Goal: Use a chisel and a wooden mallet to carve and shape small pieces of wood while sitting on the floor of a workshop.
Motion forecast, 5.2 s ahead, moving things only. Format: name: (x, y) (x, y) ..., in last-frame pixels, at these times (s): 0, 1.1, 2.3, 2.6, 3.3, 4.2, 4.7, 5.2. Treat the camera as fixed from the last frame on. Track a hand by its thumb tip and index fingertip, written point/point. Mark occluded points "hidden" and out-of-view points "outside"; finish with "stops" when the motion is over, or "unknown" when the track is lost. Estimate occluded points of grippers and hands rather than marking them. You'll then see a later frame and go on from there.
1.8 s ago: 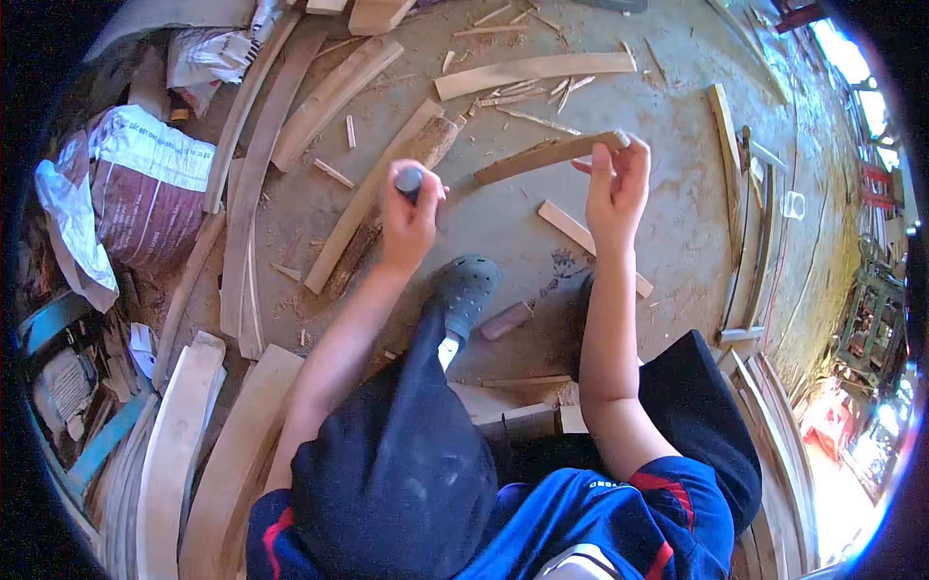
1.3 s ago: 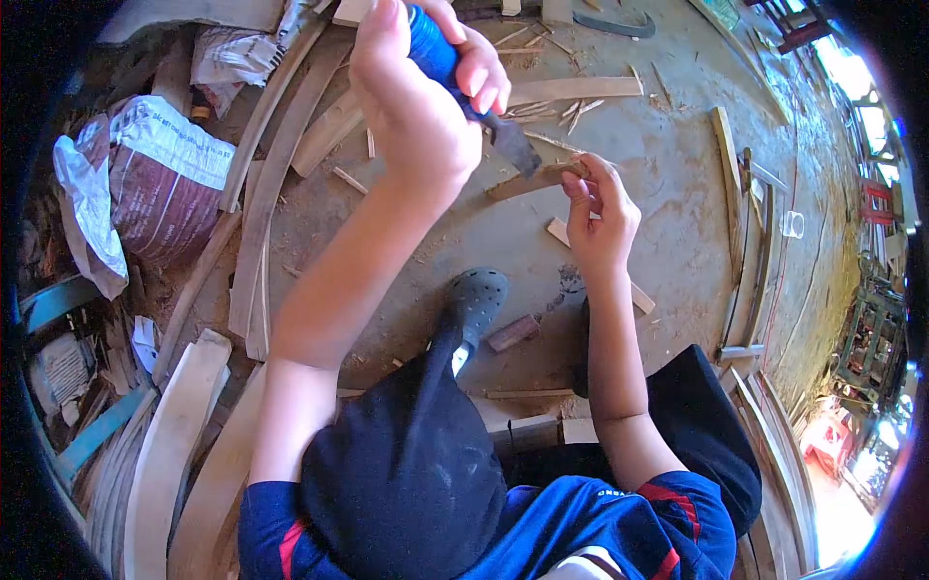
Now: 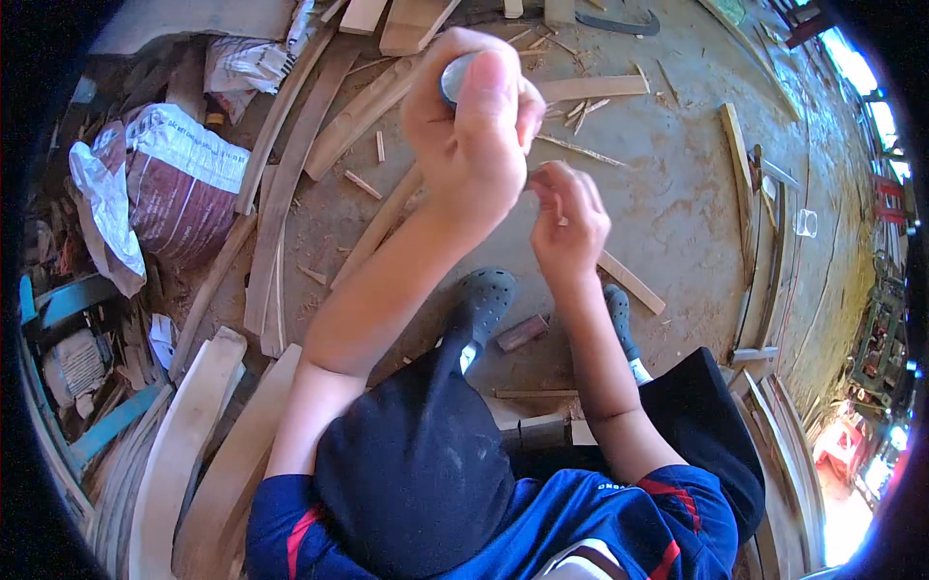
blue-handled chisel: (462, 84) (496, 147) (489, 287) (471, 276) (459, 262) (539, 141) (556, 101) (547, 91)
thick rough wooden club mallet: (418, 209) (418, 209) (418, 209) (418, 209) (418, 209) (418, 209) (422, 187) (422, 88)
slightly curved splintered wooden strip: (534, 181) (540, 194) (504, 241) (489, 236) (479, 231) (510, 184) (520, 162) (524, 162)
left hand: (478, 46)/(503, 81) (512, 134)/(530, 138) (439, 418)/(470, 350) (415, 401)/(451, 329) (391, 368)/(442, 287) (454, 158)/(436, 137) (411, 239)/(382, 217) (351, 235)/(299, 174)
right hand: (547, 197)/(538, 170) (544, 208)/(544, 187) (491, 288)/(500, 285) (462, 289)/(462, 286) (445, 283)/(451, 269) (505, 170)/(509, 153) (527, 130)/(528, 118) (512, 122)/(523, 113)

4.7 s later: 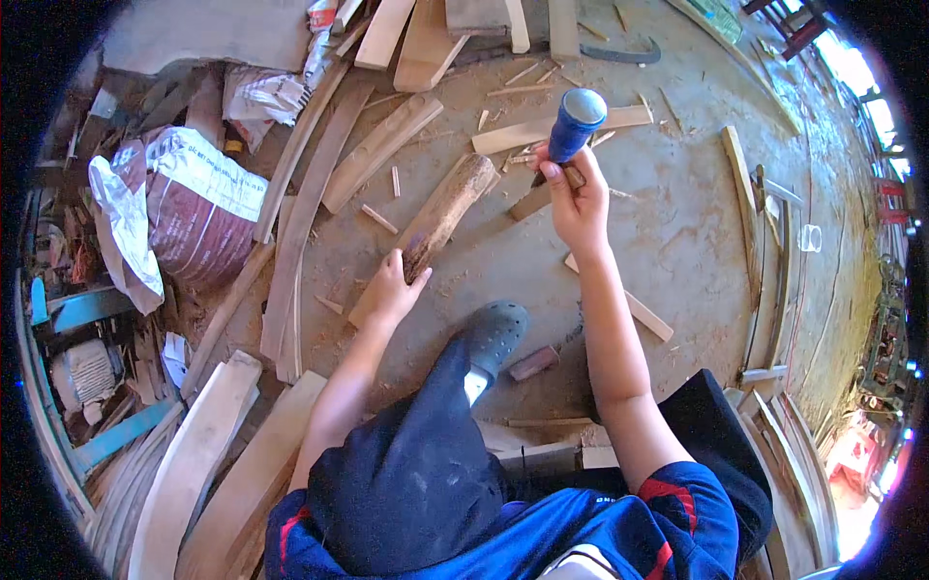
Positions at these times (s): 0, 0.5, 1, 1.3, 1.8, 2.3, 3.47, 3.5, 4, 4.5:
blue-handled chisel: (568, 141) (559, 131) (533, 136) (536, 156) (532, 291) (465, 285) (482, 240) (486, 240) (509, 226) (516, 232)
thick rough wooden club mallet: (440, 220) (443, 133) (468, 110) (456, 155) (433, 221) (474, 220) stops
slightly curved splintered wooden strip: (534, 200) (549, 201) (550, 207) (543, 210) (547, 230) (545, 216) (553, 219) (555, 214) stops
left hand: (429, 271)/(401, 249) (379, 268)/(331, 210) (363, 286)/(311, 212) (381, 301)/(329, 240) (413, 275)/(388, 251) (460, 308)/(453, 283) (474, 262)/(463, 249) (480, 257)/(469, 246) (502, 237)/(487, 232) (512, 240)/(503, 233)
right hand: (540, 169)/(542, 158) (526, 161)/(536, 153) (520, 168)/(530, 153) (521, 174)/(529, 161) (522, 273)/(527, 258) (487, 284)/(472, 269) (529, 274)/(545, 248) (527, 273)/(545, 245) (526, 260)/(553, 242) (525, 262)/(567, 237)

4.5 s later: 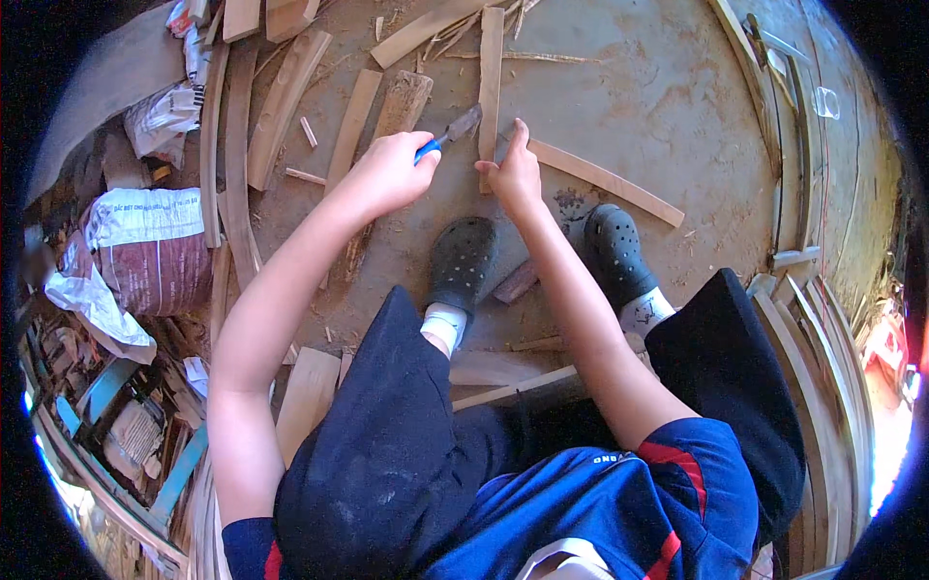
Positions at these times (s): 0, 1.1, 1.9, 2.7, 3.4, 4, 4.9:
blue-handled chisel: (441, 141) hidden (562, 100) (588, 96) (539, 131) (627, 148) (633, 163)
slightly curved splintered wooden strip: (491, 99) (487, 94) (487, 94) (505, 80) (496, 115) (500, 74) (500, 68)
left hand: (437, 153)/(429, 147) (506, 93)/(484, 122) (460, 194)/(448, 182) (439, 148)/(446, 120) (434, 155)/(450, 137) (461, 140)/(444, 127) (452, 142)/(441, 133)
right hand: (479, 165)/(522, 123) (448, 132)/(429, 58) (540, 84)/(551, 104) (558, 66)/(580, 88) (526, 125)/(547, 145) (642, 133)/(645, 152) (647, 146)/(652, 166)

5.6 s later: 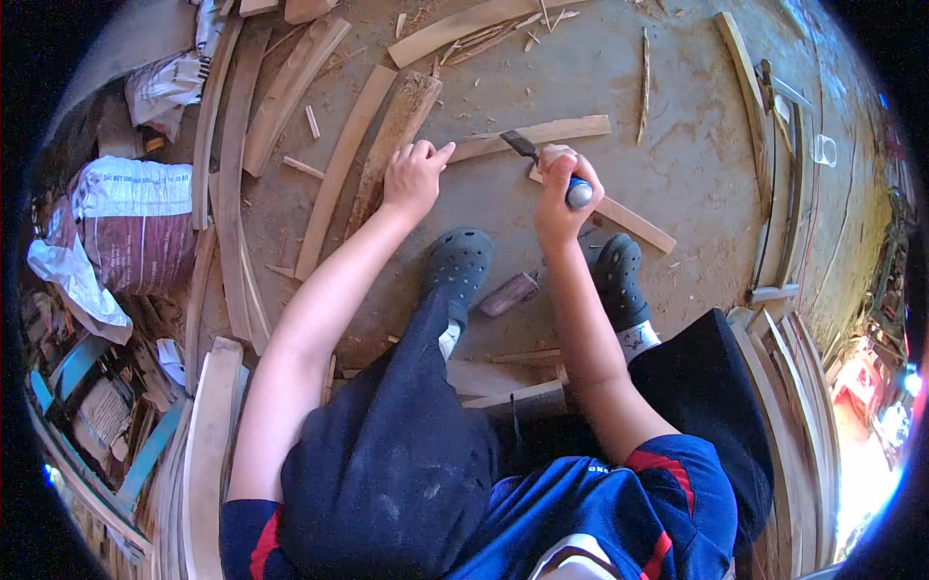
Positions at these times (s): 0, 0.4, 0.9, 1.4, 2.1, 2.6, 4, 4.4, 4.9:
blue-handled chisel: (549, 167) (542, 173) (536, 172) (546, 154) (547, 126) (569, 118) (523, 137) (525, 130) (508, 145)
thick rough wooden club mallet: (392, 145) (392, 145) (392, 145) (392, 145) (392, 145) (392, 145) (393, 142) (457, 112) (464, 161)
slightly curved splintered wooden strip: (523, 136) (519, 136) (518, 136) (514, 139) (498, 145) (502, 144) (583, 145) stops
left hand: (441, 167)/(452, 146) (443, 164)/(454, 148) (443, 164)/(455, 148) (445, 163)/(456, 147) (448, 165)/(458, 146) (445, 162)/(457, 147) (387, 197)/(354, 175) (396, 267)/(336, 197) (406, 243)/(366, 186)
right hand: (565, 154)/(550, 172) (555, 164)/(546, 185) (538, 161)/(536, 183) (552, 131)/(546, 151) (535, 94)/(531, 119) (595, 76)/(583, 111) (491, 101)/(507, 133) (487, 97)/(497, 124) (458, 99)/(479, 103)

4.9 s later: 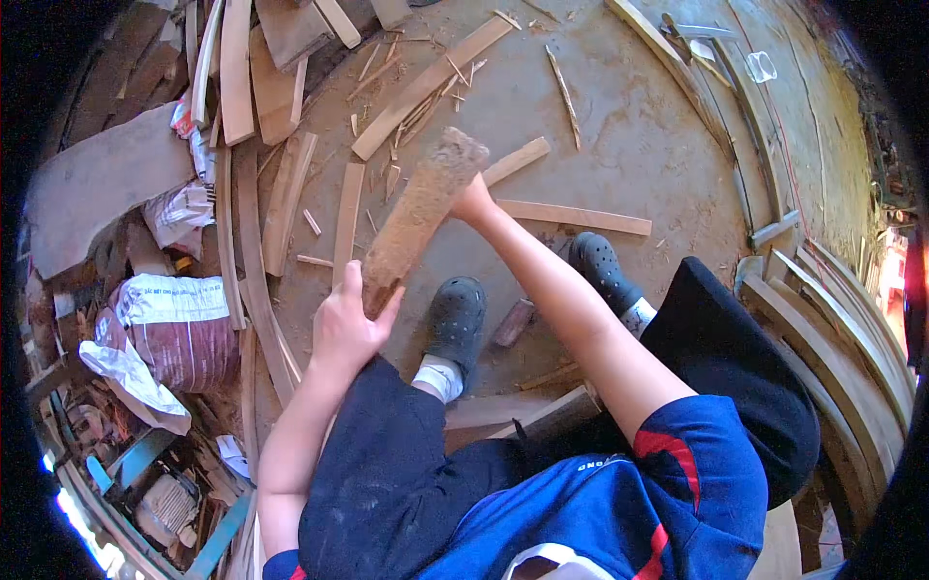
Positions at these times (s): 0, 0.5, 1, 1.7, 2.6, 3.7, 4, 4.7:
blue-handled chisel: (464, 194) (456, 210) (448, 227) (470, 233) (493, 208) (474, 228) (455, 228) (504, 197)
thick rough wooden club mallet: (417, 217) (418, 226) (383, 250) (414, 274) (418, 272) (420, 272) (395, 260) (408, 273)
left hand: (397, 292)/(354, 256) (399, 300)/(364, 273) (387, 313)/(357, 301) (412, 323)/(385, 311) (415, 321)/(386, 307) (416, 324)/(389, 313) (393, 330)/(360, 315) (405, 324)/(378, 313)
right hand: (412, 172)/(431, 169) (413, 184)/(421, 174) (422, 213)/(444, 225) (441, 239)/(465, 246) (477, 195)/(491, 214) (452, 232)/(468, 235) (429, 227)/(447, 233) (487, 182)/(492, 199)

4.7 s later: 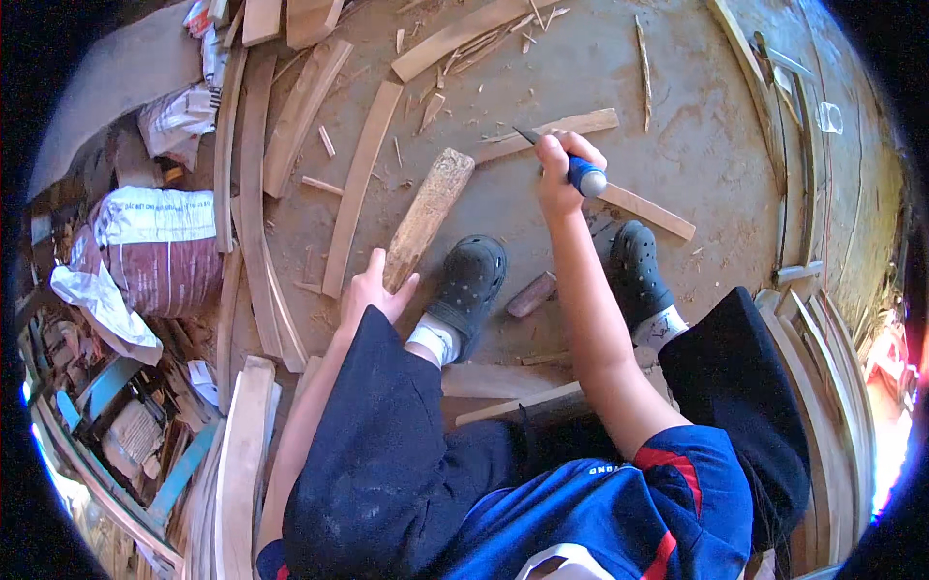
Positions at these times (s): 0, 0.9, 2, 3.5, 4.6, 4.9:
blue-handled chisel: (563, 161) (521, 186) (503, 183) (475, 178) (581, 160) (577, 160)
thick rough wooden club mallet: (427, 217) (432, 221) (428, 218) (375, 197) (428, 216) (431, 216)
left hand: (414, 275)/(385, 257) (421, 277)/(393, 260) (416, 277)/(389, 261) (386, 277)/(347, 249) (419, 272)/(387, 252) (421, 273)/(389, 251)
right hand: (548, 139)/(548, 160) (492, 179)/(511, 187) (471, 170)/(492, 182) (451, 160)/(466, 174) (562, 152)/(576, 167) (554, 153)/(568, 165)

